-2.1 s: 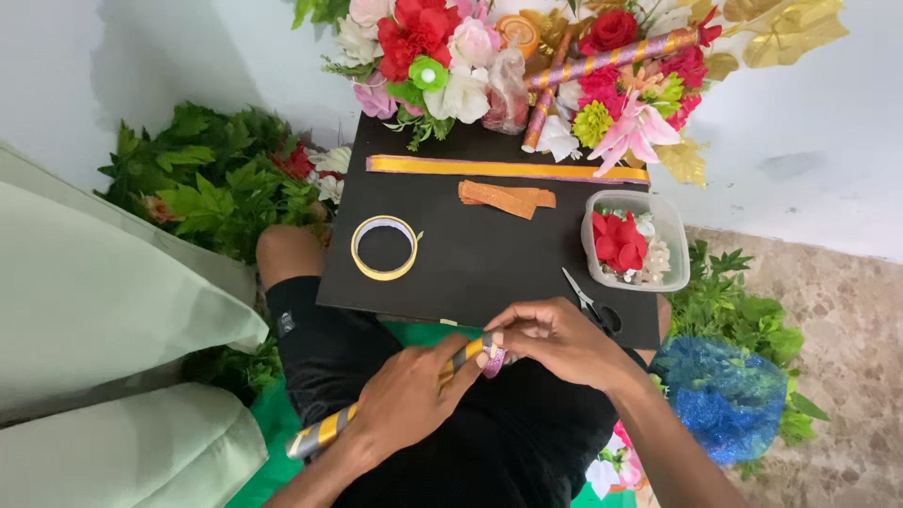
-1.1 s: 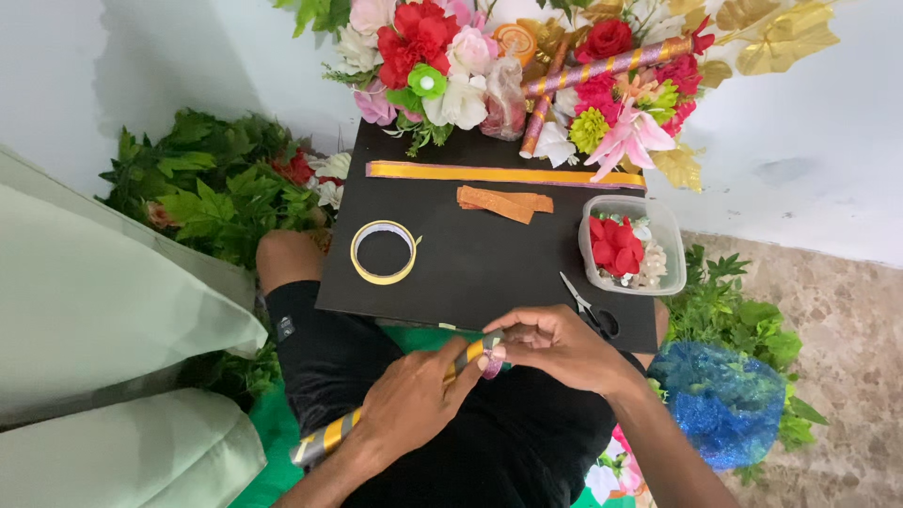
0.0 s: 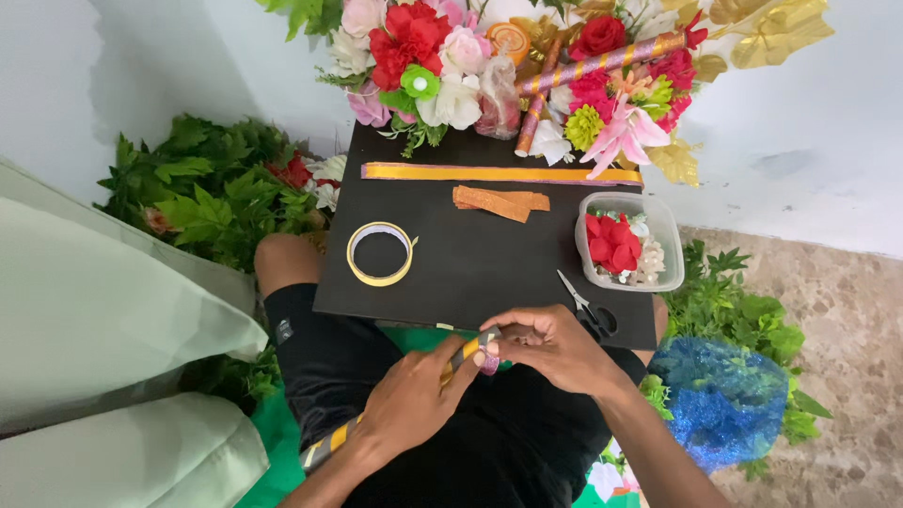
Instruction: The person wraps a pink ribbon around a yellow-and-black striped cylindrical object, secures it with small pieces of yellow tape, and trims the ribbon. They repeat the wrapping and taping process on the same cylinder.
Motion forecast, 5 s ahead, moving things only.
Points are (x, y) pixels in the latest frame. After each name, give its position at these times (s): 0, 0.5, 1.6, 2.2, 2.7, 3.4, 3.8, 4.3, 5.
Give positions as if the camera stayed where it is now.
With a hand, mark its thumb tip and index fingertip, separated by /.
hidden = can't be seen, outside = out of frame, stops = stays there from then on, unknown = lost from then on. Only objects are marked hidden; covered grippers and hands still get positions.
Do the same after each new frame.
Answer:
yellow-and-black striped cylinder: (404, 397) (430, 382) (461, 378) (446, 382) (380, 389) (374, 392) (386, 392) (385, 395) (390, 398)
pink glitter ribbon: (490, 363) (488, 361) (527, 369) (608, 386) (554, 361) (529, 358) (475, 364) (581, 376) (486, 368)
left hand: (480, 359)/(474, 350) (477, 352)/(470, 375) (480, 301)/(487, 357) (479, 324)/(466, 365) (412, 354)/(400, 397) (423, 358)/(390, 395) (459, 357)/(434, 389) (475, 357)/(437, 390) (481, 364)/(447, 383)
right hand: (491, 350)/(476, 333) (485, 347)/(474, 335) (505, 326)/(501, 343) (496, 332)/(497, 345) (472, 339)/(468, 355) (451, 324)/(447, 331) (496, 346)/(494, 350) (482, 346)/(487, 349) (484, 355)/(494, 350)

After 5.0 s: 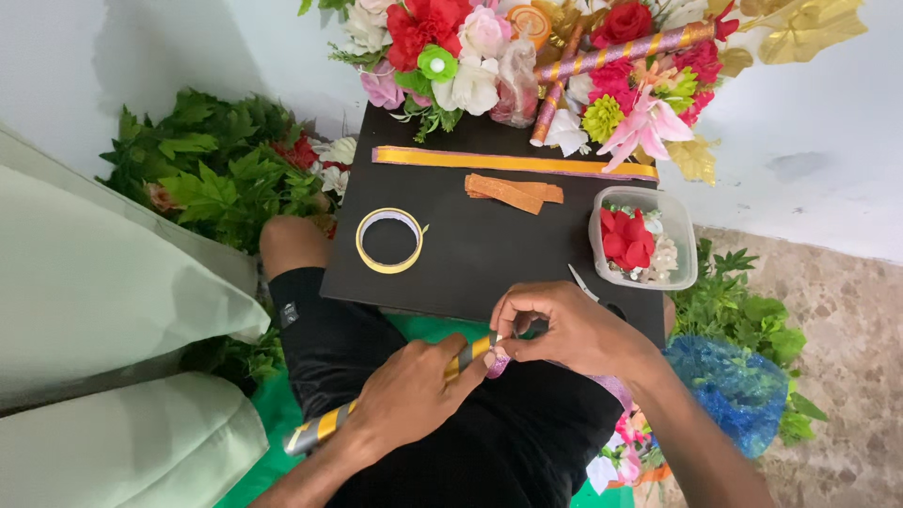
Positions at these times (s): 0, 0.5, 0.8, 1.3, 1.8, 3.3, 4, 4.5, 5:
yellow-and-black striped cylinder: (398, 389) (401, 387) (411, 385) (418, 380) (426, 375) (473, 379) stops
pink glitter ribbon: (497, 363) (498, 357) (508, 357) (533, 351) (540, 353) (539, 357) (542, 356) (545, 352) (528, 341)
left hand: (492, 359)/(455, 376) (490, 355)/(462, 353) (498, 355)/(467, 361) (500, 350)/(468, 354) (506, 345)/(476, 357) (501, 282)/(508, 357) (504, 281)/(500, 350) (508, 278)/(501, 352) (494, 288)/(509, 368)
right hand: (495, 350)/(506, 346) (505, 348)/(484, 316) (503, 333)/(486, 323) (509, 312)/(493, 320) (510, 324)/(493, 313) (523, 320)/(518, 340) (522, 313)/(524, 336) (524, 315)/(528, 335) (515, 316)/(507, 336)

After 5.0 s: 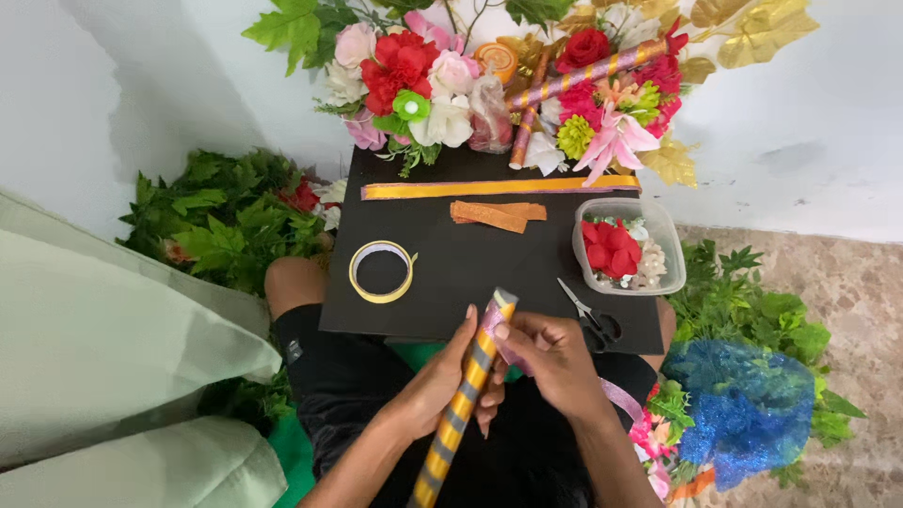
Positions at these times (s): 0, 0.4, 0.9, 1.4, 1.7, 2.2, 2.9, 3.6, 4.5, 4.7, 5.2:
yellow-and-black striped cylinder: (463, 397) (472, 378) (464, 339) (506, 248) (507, 300) (544, 321) (498, 343) (516, 248) (546, 245) stops
pink glitter ribbon: (511, 353) (524, 357) (533, 351) (557, 344) (556, 342) (575, 345) (566, 342) (562, 340) (548, 349) (555, 349) (565, 352)
left hand: (472, 305)/(494, 381) (495, 311)/(498, 373) (467, 278)/(486, 315) (530, 218)/(516, 211) (543, 270)/(522, 249) (557, 346)/(544, 297) (534, 309)/(526, 334) (537, 216)/(519, 190) (554, 316)/(562, 310) (565, 324)/(566, 324) (566, 324)/(570, 333)
right hand: (495, 330)/(491, 350) (504, 307)/(498, 333) (531, 281)/(527, 272) (578, 262)/(572, 255) (616, 259)/(629, 228) (585, 284)/(581, 269) (584, 280)/(580, 259) (600, 287)/(607, 235) (564, 323)/(571, 276) (575, 312)/(567, 313) (569, 309)/(565, 315)

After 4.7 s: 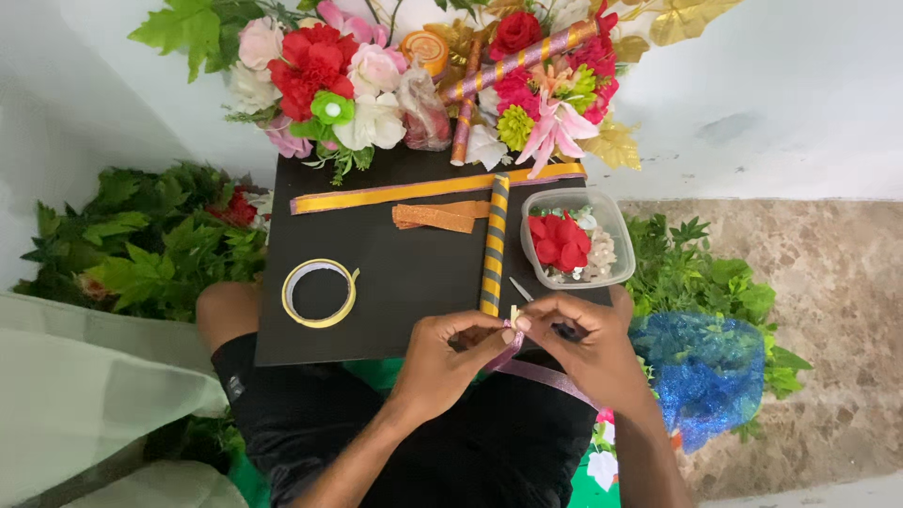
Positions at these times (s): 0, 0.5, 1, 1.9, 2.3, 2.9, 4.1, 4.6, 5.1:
pink glitter ribbon: (508, 364) (518, 366) (521, 367) (533, 368) (538, 371) (535, 369) (463, 220) stops
yellow tape roll: (319, 292) (319, 292) (319, 292) (319, 292) (319, 292) (319, 292) (319, 292) (324, 292) (363, 406)
black-handled scissors: (533, 302) (533, 302) (533, 302) (533, 302) (533, 302) (533, 302) (533, 302) (532, 308) (544, 360)
left hand: (516, 336)/(518, 335) (518, 335)/(523, 343) (511, 333)/(517, 344) (490, 330)/(498, 339) (490, 327)/(494, 339) (503, 325)/(506, 333) (316, 177)/(312, 180) (354, 312)/(322, 254) (373, 408)/(379, 366)
right hand: (524, 323)/(517, 324) (518, 320)/(516, 325) (525, 316)/(518, 314) (603, 300)/(601, 303) (611, 309)/(609, 313) (621, 313)/(644, 303) (587, 198)/(589, 200) (547, 335)/(562, 325) (591, 390)/(564, 394)

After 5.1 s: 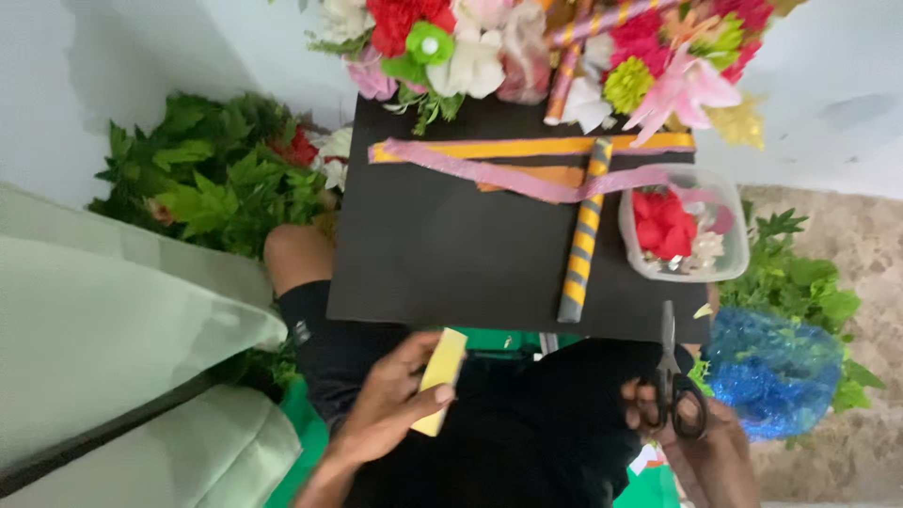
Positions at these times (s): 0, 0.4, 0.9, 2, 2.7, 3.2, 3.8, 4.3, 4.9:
yellow tape roll: (440, 381) (440, 370) (436, 369) (435, 389) (438, 409) (438, 394) stops
black-handled scissors: (670, 374) (511, 317) (449, 301) (444, 296) (441, 291) (449, 297) (497, 354) (482, 347) (478, 344)
left hand: (453, 387)/(455, 341) (454, 370)/(447, 334) (449, 367)/(444, 334) (447, 368)/(447, 364) (454, 375)/(445, 389) (442, 340)/(454, 373) (444, 338)/(468, 350) stops
right hand: (682, 399)/(644, 395) (489, 345)/(497, 344) (448, 326)/(470, 329) (450, 320)/(479, 316) (447, 317)/(473, 312) (458, 317)/(487, 317) (491, 367)/(539, 378) (470, 362)/(516, 368) (469, 359)/(516, 364)

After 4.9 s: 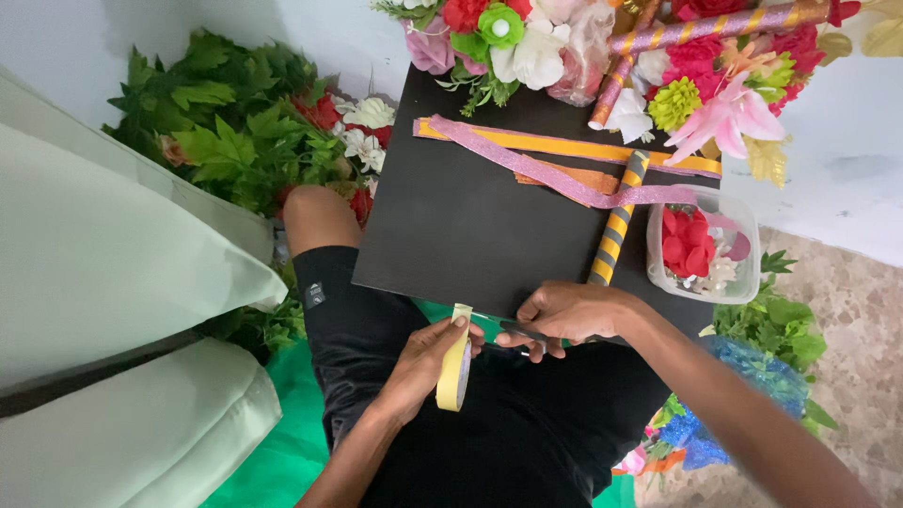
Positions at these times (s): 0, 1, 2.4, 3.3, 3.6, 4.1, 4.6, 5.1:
yellow tape roll: (453, 370) (476, 367) (473, 369) (475, 367) (473, 367) (472, 368) (472, 369) (471, 382)
black-handled scissors: (508, 327) (497, 287) (495, 285) (536, 334) (528, 333) (526, 332) (524, 330) (537, 348)
left hand: (464, 318)/(483, 338) (492, 324)/(507, 335) (487, 324)/(505, 339) (488, 323)/(505, 340) (488, 323)/(506, 338) (488, 323)/(508, 338) (487, 323)/(505, 338) (488, 337)/(506, 356)
right hand: (493, 342)/(539, 352) (513, 308)/(546, 304) (503, 310)/(539, 309) (521, 354)/(569, 369) (511, 351)/(561, 365) (509, 348)/(554, 364) (512, 350)/(547, 360) (525, 373)/(577, 379)

